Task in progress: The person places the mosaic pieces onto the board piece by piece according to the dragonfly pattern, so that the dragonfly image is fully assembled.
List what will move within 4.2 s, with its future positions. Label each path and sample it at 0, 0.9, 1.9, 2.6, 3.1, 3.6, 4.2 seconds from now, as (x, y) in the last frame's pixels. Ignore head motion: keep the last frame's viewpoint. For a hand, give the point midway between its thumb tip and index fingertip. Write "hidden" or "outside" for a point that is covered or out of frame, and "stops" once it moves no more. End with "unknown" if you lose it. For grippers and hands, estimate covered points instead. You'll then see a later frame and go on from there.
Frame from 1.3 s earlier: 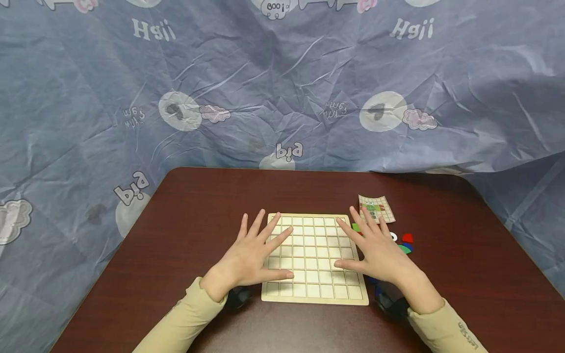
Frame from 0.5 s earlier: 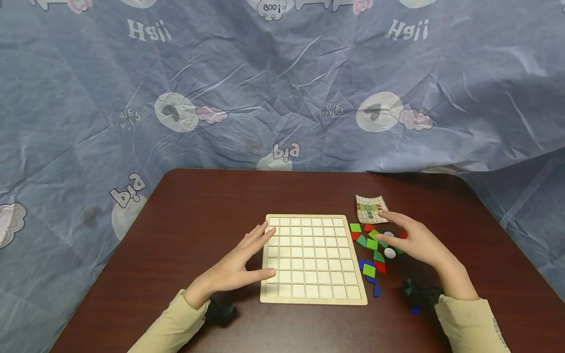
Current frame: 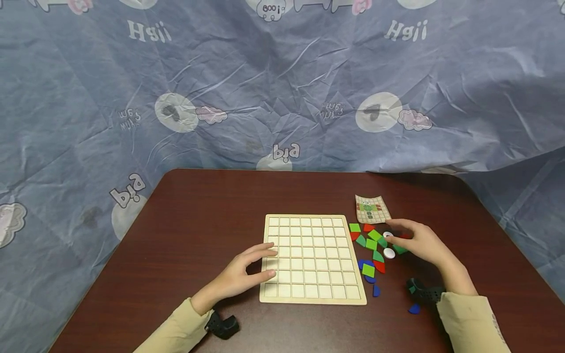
white round eye piece: (388, 235) (388, 236) (361, 214) (312, 216) (300, 226) (296, 230) (297, 230)
left hand: (282, 264) (280, 273) stops
right hand: (393, 230) (394, 236) (367, 215) (318, 217) (305, 227) stops

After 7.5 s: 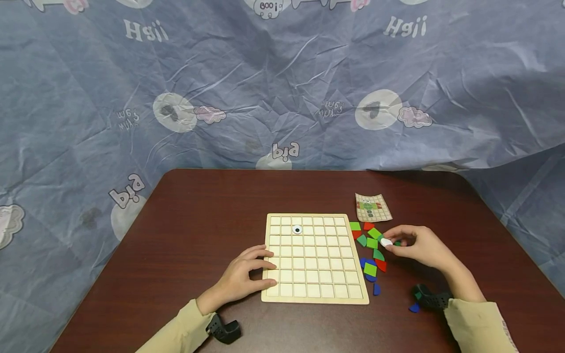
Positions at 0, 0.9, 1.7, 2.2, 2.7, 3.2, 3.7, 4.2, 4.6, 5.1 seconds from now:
white round eye piece: (387, 242) (336, 223) (309, 229) stops
right hand: (392, 243) (341, 222) (318, 225) (317, 230) (316, 231) (319, 227) (344, 217) (376, 225) (388, 234) (387, 239)

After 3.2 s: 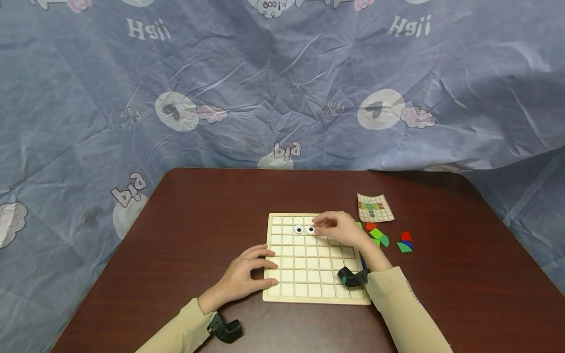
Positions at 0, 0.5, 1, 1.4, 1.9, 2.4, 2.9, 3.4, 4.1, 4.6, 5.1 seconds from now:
green quarter-circle piece: (385, 240) (385, 240) (385, 240) (385, 240) (384, 239) (385, 239) (388, 233) (373, 215) (318, 218) (304, 230) (299, 240)
right hand: (321, 227) (346, 217) (379, 226) (391, 235) (390, 239) (390, 239) (392, 233) (374, 216) (329, 215) (314, 226) (308, 235)

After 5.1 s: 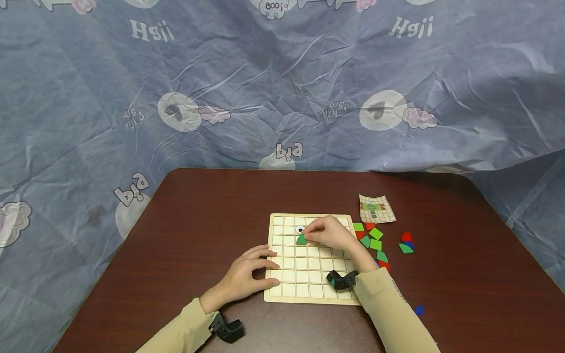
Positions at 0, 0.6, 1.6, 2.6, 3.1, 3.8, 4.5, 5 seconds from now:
lime green square piece: (358, 227) (358, 227) (358, 227) (358, 227) (358, 227) (359, 229) (361, 231) (347, 220)
right hand: (310, 236) (308, 237) (324, 225) (365, 218) (367, 224) (368, 228) (367, 231) (353, 221)

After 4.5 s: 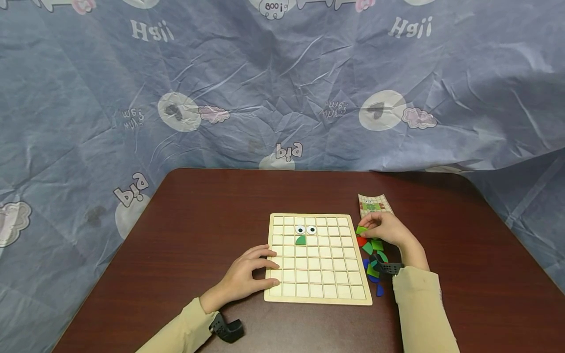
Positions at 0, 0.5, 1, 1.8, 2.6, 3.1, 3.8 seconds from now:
lime green square piece: (361, 230) (346, 219) (316, 215) (290, 234) (288, 240) stops
right hand: (367, 231) (353, 220) (324, 213) (299, 229) (296, 236) (298, 236) (347, 213)

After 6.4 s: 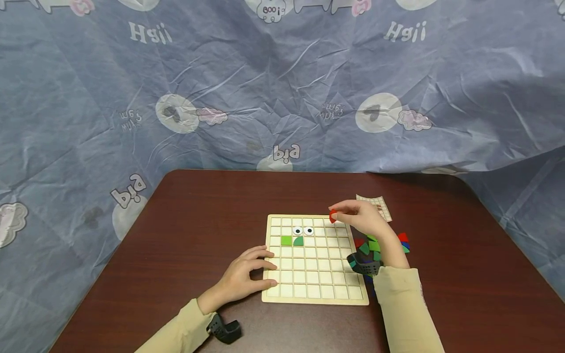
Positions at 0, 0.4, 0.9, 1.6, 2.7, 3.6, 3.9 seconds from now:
red quarter-circle piece: (333, 216) (309, 213) (282, 225) (276, 241) stops
right hand: (338, 213) (317, 212) (290, 223) (284, 236) (287, 232) (367, 216) (391, 231)

